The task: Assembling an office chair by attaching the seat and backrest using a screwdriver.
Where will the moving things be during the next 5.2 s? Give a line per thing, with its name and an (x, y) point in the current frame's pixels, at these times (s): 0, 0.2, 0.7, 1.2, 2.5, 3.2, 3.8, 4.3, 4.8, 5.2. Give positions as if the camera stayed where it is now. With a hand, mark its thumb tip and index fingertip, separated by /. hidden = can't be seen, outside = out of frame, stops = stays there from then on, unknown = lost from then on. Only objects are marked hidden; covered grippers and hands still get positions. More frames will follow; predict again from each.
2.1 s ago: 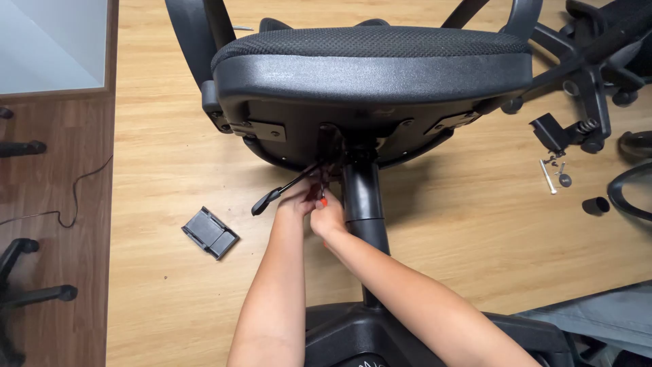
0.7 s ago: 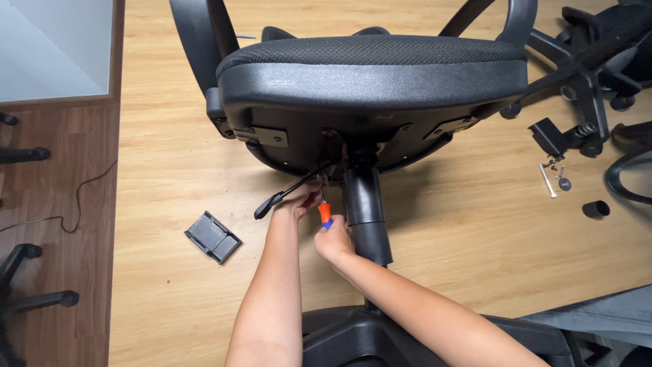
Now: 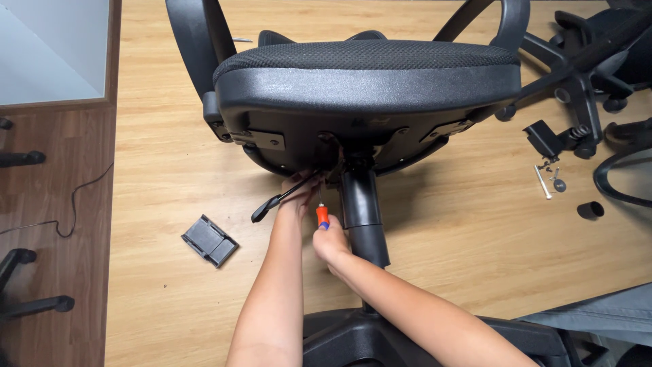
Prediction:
orange and blue screwdriver: (323, 214) (324, 212) (332, 241) (384, 197) (383, 205) (378, 215) (378, 214) stops
left hand: (317, 177)/(315, 169) (321, 175)/(316, 171) (320, 173)/(310, 170) (319, 171)/(311, 169) (314, 169)/(309, 169) (309, 169)/(309, 167) (316, 167)/(309, 167) (316, 166)/(310, 167) (307, 168)/(308, 163) (310, 164)/(313, 158)
right hand: (323, 229)/(325, 215) (318, 221)/(327, 216) (325, 255)/(325, 255) (371, 205)/(378, 209) (356, 215)/(368, 205) (356, 216)/(359, 222) stops

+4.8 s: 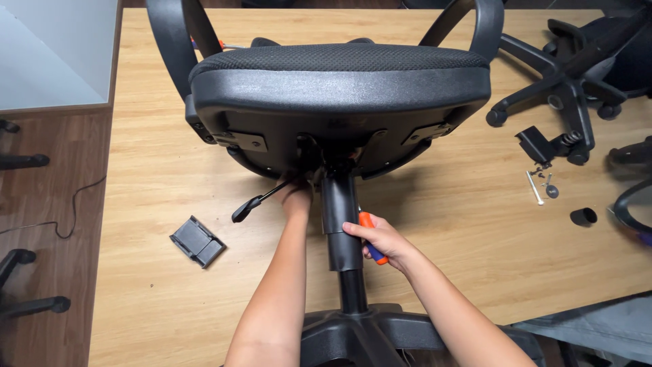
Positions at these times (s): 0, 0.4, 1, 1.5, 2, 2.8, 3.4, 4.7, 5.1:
orange and blue screwdriver: (365, 221) (366, 219) (364, 220) (379, 212) (378, 203) (378, 193) (376, 192) (383, 191) (383, 196)
black office chair with armrests: (338, 147) (339, 146) (335, 148) (330, 158) stops
left hand: (300, 176)/(301, 171) (303, 173)/(305, 167) (295, 174)/(298, 164) (290, 196)/(291, 194) (292, 195)/(293, 198) (338, 163)/(348, 171) (334, 170)/(341, 179) (377, 151)/(379, 159) (376, 152)/(377, 157)
right hand: (344, 225)/(348, 227) (344, 223)/(350, 228) (342, 225)/(346, 226) (365, 210)/(368, 222) (384, 201)/(365, 192) (386, 190)/(365, 188) (378, 189)/(364, 197) (384, 202)/(374, 196) (375, 213)/(386, 194)

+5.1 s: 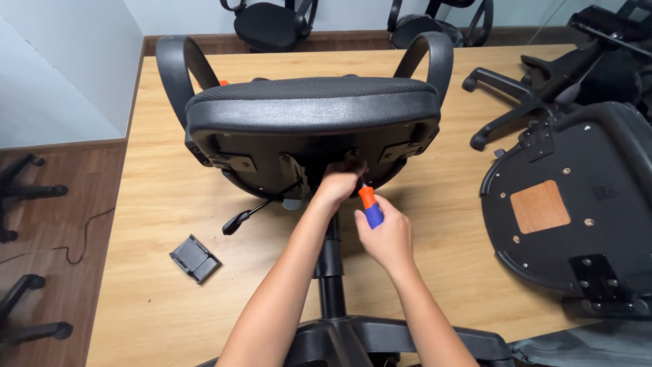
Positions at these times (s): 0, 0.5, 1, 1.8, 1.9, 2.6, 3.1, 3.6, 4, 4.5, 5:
left hand: (364, 161)/(367, 166) (362, 156)/(363, 155) (353, 149)/(357, 158) (353, 149)/(353, 156) (353, 149)/(355, 156) (345, 152)/(357, 155) (349, 150)/(349, 159) (345, 150)/(351, 156) (351, 151)/(349, 157) (361, 166)/(355, 163) (359, 164)/(362, 164)
right hand: (358, 210)/(370, 195) (358, 212)/(372, 195) (360, 216)/(376, 192) (383, 202)/(361, 200) (376, 204)/(368, 200) (366, 209)/(377, 186) (363, 207)/(371, 190) (363, 203)/(369, 192) (367, 198)/(369, 190) (359, 210)/(370, 187) (355, 216)/(361, 207)

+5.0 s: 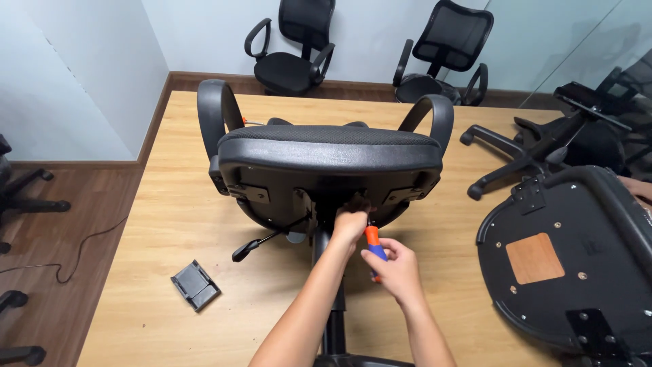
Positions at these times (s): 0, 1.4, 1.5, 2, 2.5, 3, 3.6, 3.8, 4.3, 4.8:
orange and blue screwdriver: (373, 238) (377, 242) (375, 245) (365, 253) (356, 256) (379, 263) (376, 257) (374, 259) (370, 267) (361, 264)
left hand: (368, 202)/(370, 202) (355, 195)/(362, 202) (353, 196)/(361, 203) (299, 216)/(305, 235) (300, 237)/(298, 241) (284, 237)/(286, 242) (264, 217)/(268, 222) (236, 207)/(240, 206) (291, 226)/(292, 228) (310, 234)/(300, 244)
right hand: (364, 252)/(369, 244) (371, 257)/(378, 241) (372, 260)/(377, 244) (359, 261)/(359, 262) (348, 262)/(350, 264) (367, 266)/(367, 267) (358, 245)/(363, 253) (354, 241)/(359, 252) (363, 257)/(362, 263) (359, 247)/(353, 251)

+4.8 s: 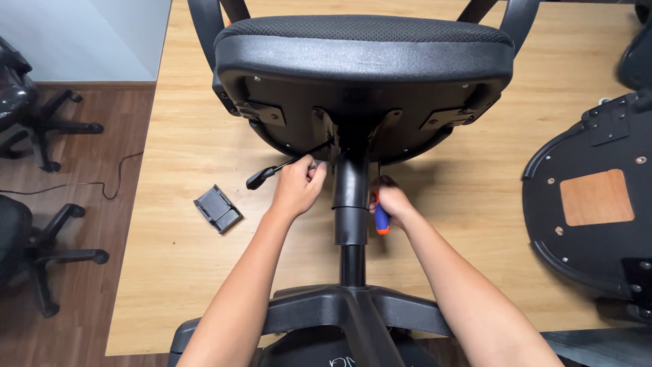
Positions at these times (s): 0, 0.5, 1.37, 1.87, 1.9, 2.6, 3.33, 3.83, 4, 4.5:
orange and blue screwdriver: (379, 200) (383, 199) (387, 203) (389, 206) (390, 206) (387, 205) (382, 197) (386, 190) (392, 190) (396, 191)
black office chair with armrests: (354, 124) (354, 124) (359, 132) (362, 136) (362, 136) (362, 134) (358, 133) (361, 130) stops
left hand: (323, 165)/(312, 175) (222, 87)/(231, 116) (227, 98)/(227, 115) (222, 106)/(226, 115) (223, 105)/(228, 116) (235, 103)/(245, 130) (311, 156)/(297, 152) (315, 153)/(302, 152) (313, 155)/(301, 152) (255, 123)/(266, 129)
right hand: (378, 183)/(370, 186) (380, 184)/(371, 180) (383, 184)/(375, 184) (385, 184)/(376, 184) (385, 184)/(376, 185) (384, 183)/(375, 181) (377, 192)/(369, 183) (377, 197)/(384, 191) (383, 195)/(390, 197) (390, 194)/(397, 192)

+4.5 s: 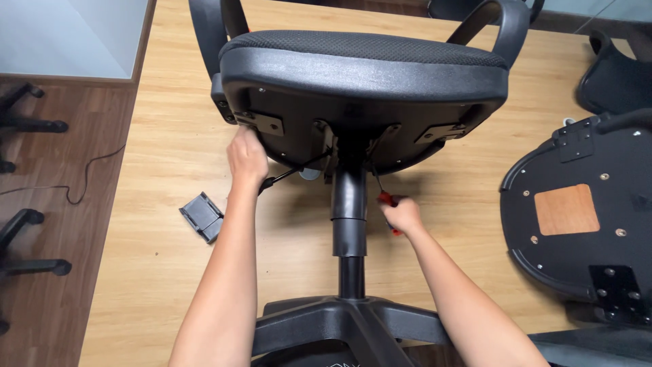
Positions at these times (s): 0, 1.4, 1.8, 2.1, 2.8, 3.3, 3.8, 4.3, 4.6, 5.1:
orange and blue screwdriver: (385, 199) (434, 157) (437, 150) (436, 161) (373, 191) (372, 199) (371, 200) (371, 197) (370, 202) (370, 202)
left hand: (249, 129)/(259, 135) (274, 143)/(277, 140) (239, 134)/(244, 139) (187, 101)/(205, 123) (224, 51)/(214, 94) (229, 84)/(209, 105) (232, 87)/(222, 107) (229, 86)/(222, 110) (229, 88)/(224, 111) (230, 87)/(230, 112)
right hand: (379, 202)/(386, 200) (424, 144)/(421, 141) (423, 137)/(421, 128) (426, 145)/(420, 150) (357, 185)/(349, 189) (351, 201)/(347, 200) (350, 202)/(345, 201) (350, 199)/(345, 199) (349, 201)/(346, 198) (349, 203)/(346, 205)

